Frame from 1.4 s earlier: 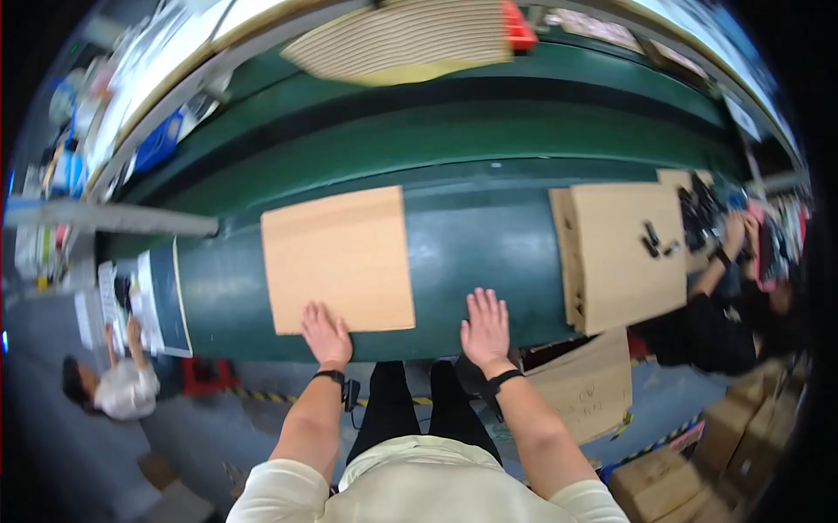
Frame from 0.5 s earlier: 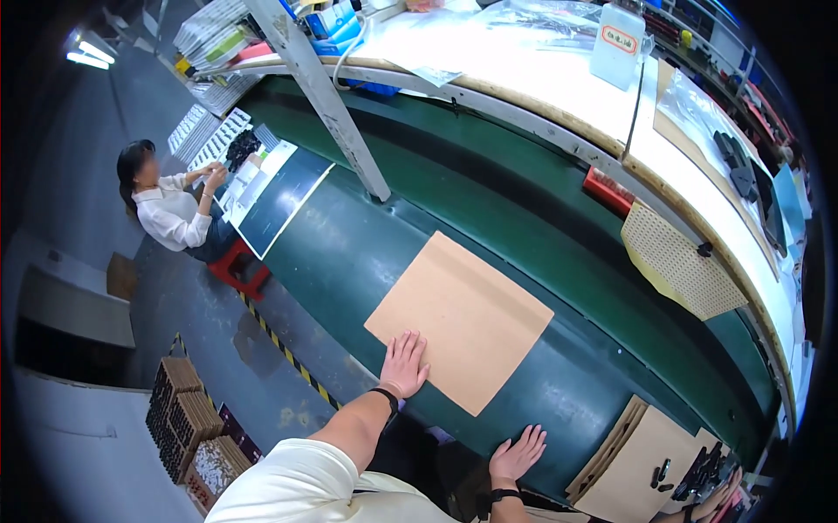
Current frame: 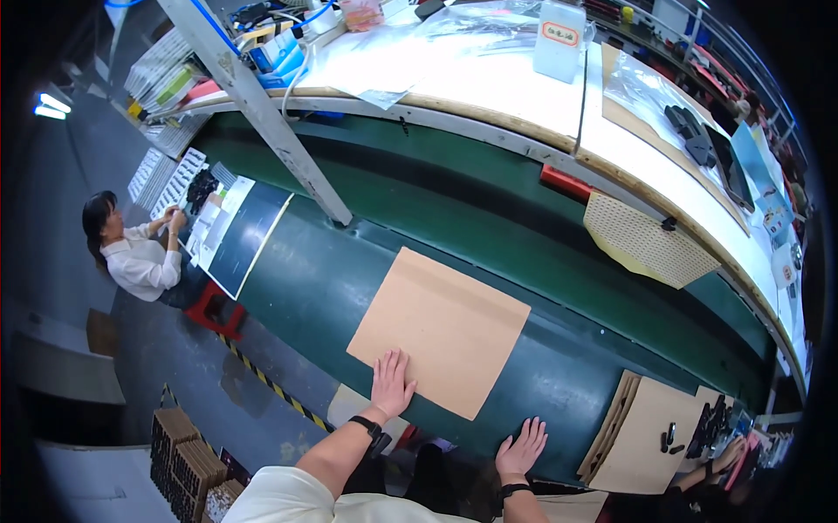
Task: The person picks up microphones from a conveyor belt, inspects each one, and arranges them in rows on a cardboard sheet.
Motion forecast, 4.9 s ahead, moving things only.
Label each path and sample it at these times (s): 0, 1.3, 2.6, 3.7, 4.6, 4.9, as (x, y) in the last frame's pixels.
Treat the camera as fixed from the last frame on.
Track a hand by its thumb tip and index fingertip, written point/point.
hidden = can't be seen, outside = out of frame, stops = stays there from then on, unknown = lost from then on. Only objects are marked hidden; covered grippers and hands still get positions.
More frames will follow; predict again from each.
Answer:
small black microphone: (664, 442) (664, 442) (664, 442) (664, 442) (669, 435) (659, 403)
left hand: (414, 382)/(406, 357) (377, 382)/(381, 376) (359, 382)/(366, 371) (381, 377)/(396, 363) (376, 384)/(391, 369) (378, 383)/(393, 367)
right hand: (511, 440)/(530, 421) (520, 449)/(538, 428) (457, 416)/(467, 400) (563, 441)/(574, 435) (669, 442)/(673, 436) (651, 406)/(657, 405)

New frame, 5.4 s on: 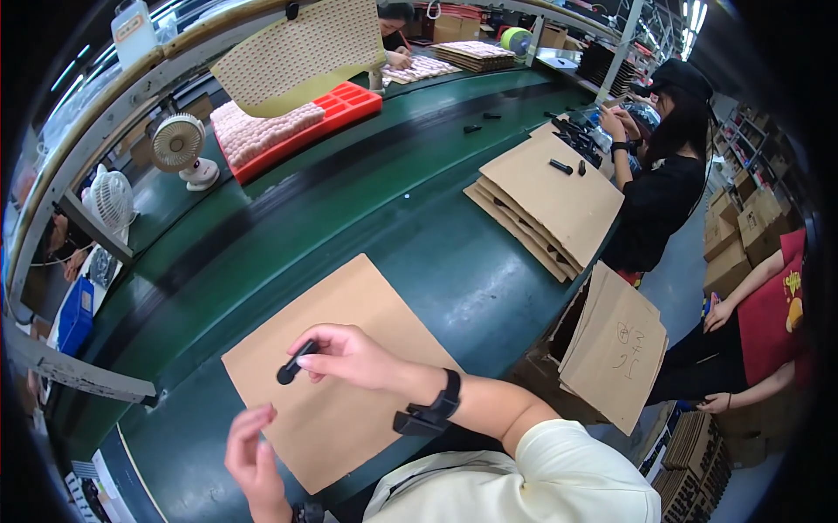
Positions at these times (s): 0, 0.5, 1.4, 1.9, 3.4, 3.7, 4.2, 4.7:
small black microphone: (297, 362) (293, 365) (294, 382) (293, 382) (273, 397) stops
left hand: (267, 436)/(263, 414) (272, 384)/(269, 368) (294, 402)/(280, 386) (294, 400)/(281, 387) (317, 405)/(300, 390) stops
right hand: (303, 366)/(290, 352) (300, 374)/(295, 364) (304, 392)/(298, 382) (304, 393)/(297, 383) (321, 397)/(305, 385) stops

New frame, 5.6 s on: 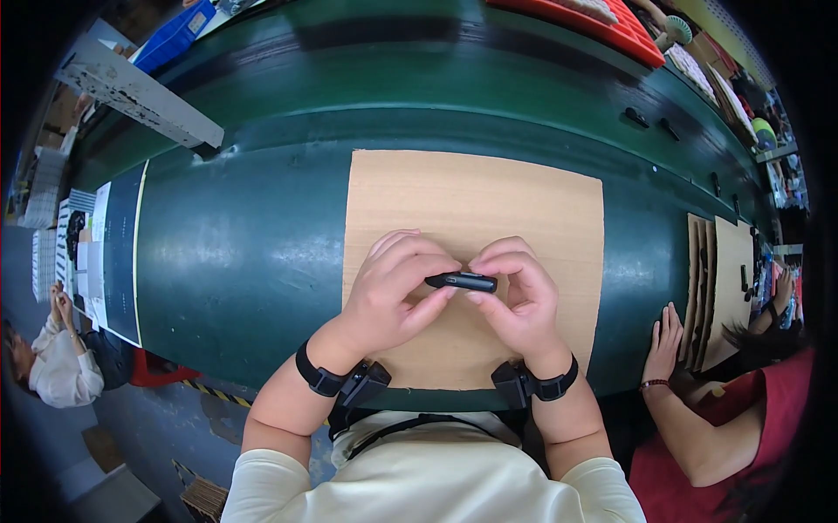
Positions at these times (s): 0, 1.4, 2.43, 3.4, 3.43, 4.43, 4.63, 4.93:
small black microphone: (461, 281) (474, 259) (379, 174) stops
small black microphone: (636, 118) (636, 118) (636, 118) (636, 118) (636, 118) (458, 195) (451, 256) (449, 272)
left hand: (451, 292)/(454, 268) (450, 293)/(451, 264) (430, 281)/(418, 232) (423, 283)/(414, 237) (423, 282)/(413, 238) (415, 270)/(410, 235) (419, 262)/(420, 225) (435, 283)/(438, 246)
right hand: (464, 296)/(475, 272) (485, 249)/(484, 221) (394, 158)/(394, 148) (442, 123)/(445, 110) (456, 114)/(459, 100) (468, 216)/(473, 190) (458, 264)/(465, 242) (460, 280)/(466, 259)

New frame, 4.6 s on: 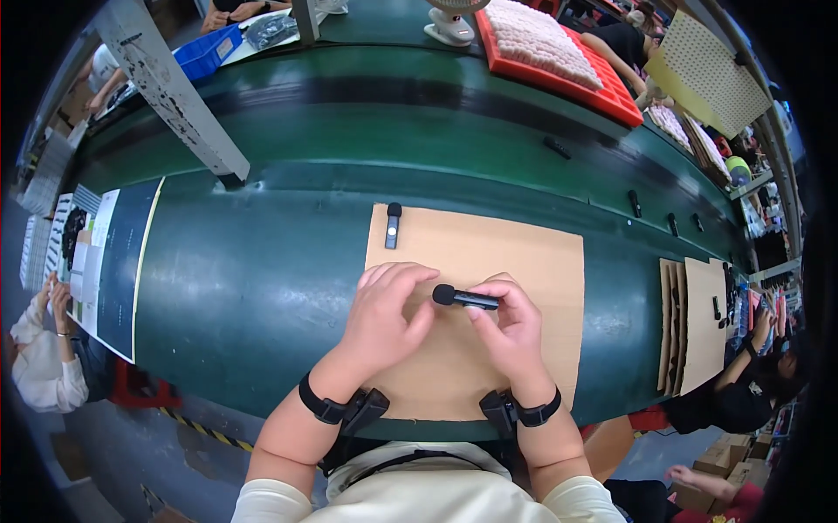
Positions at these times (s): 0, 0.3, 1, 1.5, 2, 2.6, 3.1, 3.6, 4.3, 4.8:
small black microphone: (465, 298) (460, 314) (459, 322) (464, 323) (466, 322) (468, 316) (503, 287) (674, 151) (705, 44) hidden
left hand: (427, 306)/(431, 274) (444, 323)/(450, 292) (443, 318)/(447, 303) (443, 317)/(451, 305) (448, 323)/(451, 305) (454, 331)/(449, 291) (447, 314)/(446, 292) (440, 305)/(440, 293) stops
right hand: (463, 307)/(471, 289) (465, 321)/(471, 303) (459, 330)/(467, 309) (462, 332)/(469, 312) (465, 330)/(473, 309) (467, 327)/(478, 305) (513, 307)/(531, 289) (719, 181)/(723, 159) (724, 42)/(727, 51) (653, 103)/(654, 90)

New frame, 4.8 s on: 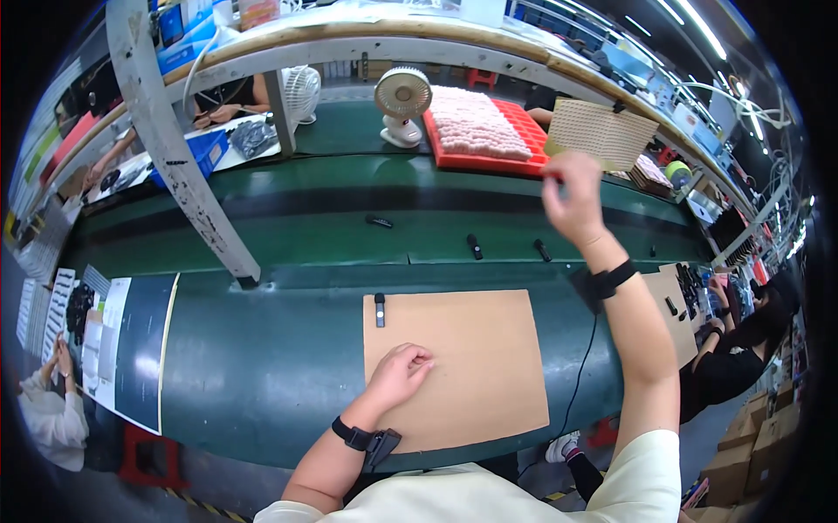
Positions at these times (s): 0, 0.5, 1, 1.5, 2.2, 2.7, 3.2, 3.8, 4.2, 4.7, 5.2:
small black microphone: (380, 221) (380, 221) (353, 223) (347, 233) (453, 413) (459, 424) (460, 418) (428, 351) (405, 320) (403, 309) (402, 309)
small black microphone: (474, 246) (468, 246) (459, 268) (511, 326) (496, 413) (503, 427) (502, 415) (449, 363) (410, 342) (409, 332) (420, 376)
left hand: (429, 364)/(426, 357) (420, 351)/(419, 347) (341, 227)/(341, 220) (337, 237)/(335, 231) (435, 424)/(430, 404) (448, 434)/(447, 414) (446, 430)/(451, 412) (397, 378)/(391, 358) (396, 386)/(392, 365) (397, 383)/(392, 364) (405, 391)/(403, 371)
right hand: (551, 178)/(549, 169) (468, 253)/(477, 247) (461, 284)/(462, 275) (503, 339)/(507, 323) (456, 422)/(460, 403) (461, 432)/(468, 411) (463, 426)/(470, 406) (438, 363)/(432, 345) (419, 341)/(410, 327) (419, 336)/(408, 313) (432, 391)/(430, 365)

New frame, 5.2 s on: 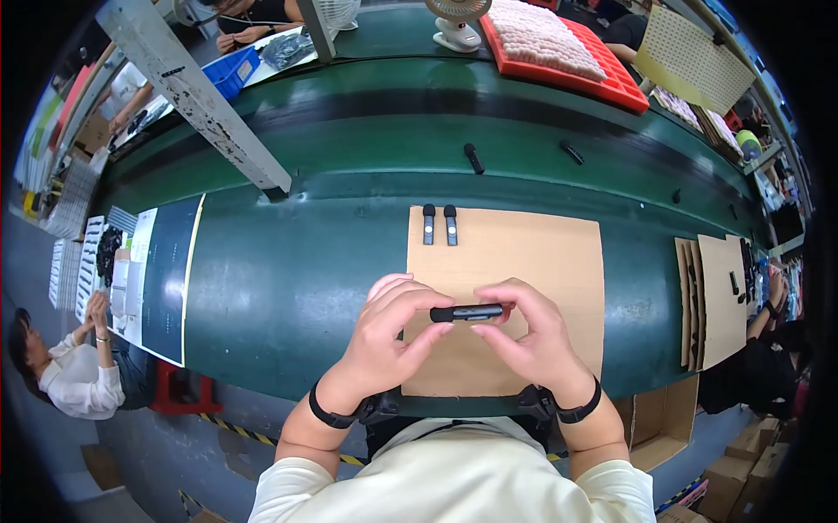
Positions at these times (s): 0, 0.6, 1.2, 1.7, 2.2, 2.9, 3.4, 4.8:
small black microphone: (467, 312) (480, 332) (486, 281) (474, 246) (472, 222) stops
small black microphone: (473, 158) (473, 158) (473, 158) (473, 158) (396, 153) (374, 138) (447, 284) (458, 272)
small black microphone: (571, 152) (571, 152) (571, 152) (571, 152) (571, 152) (488, 125) (557, 204) (526, 208)
left hand: (447, 328)/(447, 304) (463, 342)/(467, 323) (426, 305)/(423, 286) (366, 210)/(361, 202) (390, 164)/(394, 152) (393, 166)/(391, 159) (480, 289)/(476, 264) (463, 291)/(465, 280)
right hand: (479, 330)/(481, 299) (493, 351)/(502, 310) (492, 291)/(491, 272) (481, 269)/(478, 256) (483, 246)/(480, 223) (503, 157)/(509, 149) (509, 298)/(507, 269) (514, 251)/(513, 236)

